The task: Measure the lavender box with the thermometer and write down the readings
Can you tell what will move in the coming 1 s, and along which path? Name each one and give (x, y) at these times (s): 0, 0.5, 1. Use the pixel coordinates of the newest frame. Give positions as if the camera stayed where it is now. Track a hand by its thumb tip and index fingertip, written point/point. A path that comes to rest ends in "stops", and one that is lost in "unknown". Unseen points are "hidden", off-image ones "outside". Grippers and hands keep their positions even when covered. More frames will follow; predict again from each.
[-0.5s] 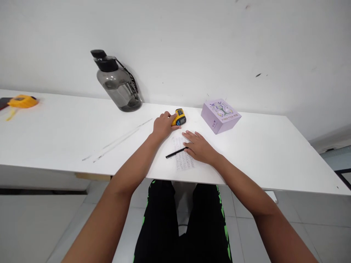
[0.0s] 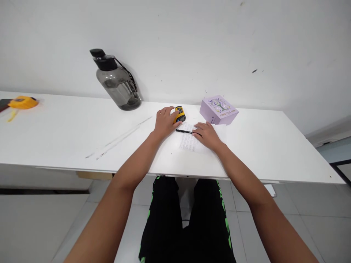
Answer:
black pen: (187, 131) (195, 129) (203, 138)
white paper with handwriting: (195, 138) (193, 147) (193, 147)
left hand: (181, 122)/(180, 113) (183, 127)/(184, 125) (183, 127)/(184, 125)
right hand: (194, 133)/(192, 133) (201, 129)/(199, 131) (197, 129)/(196, 134)

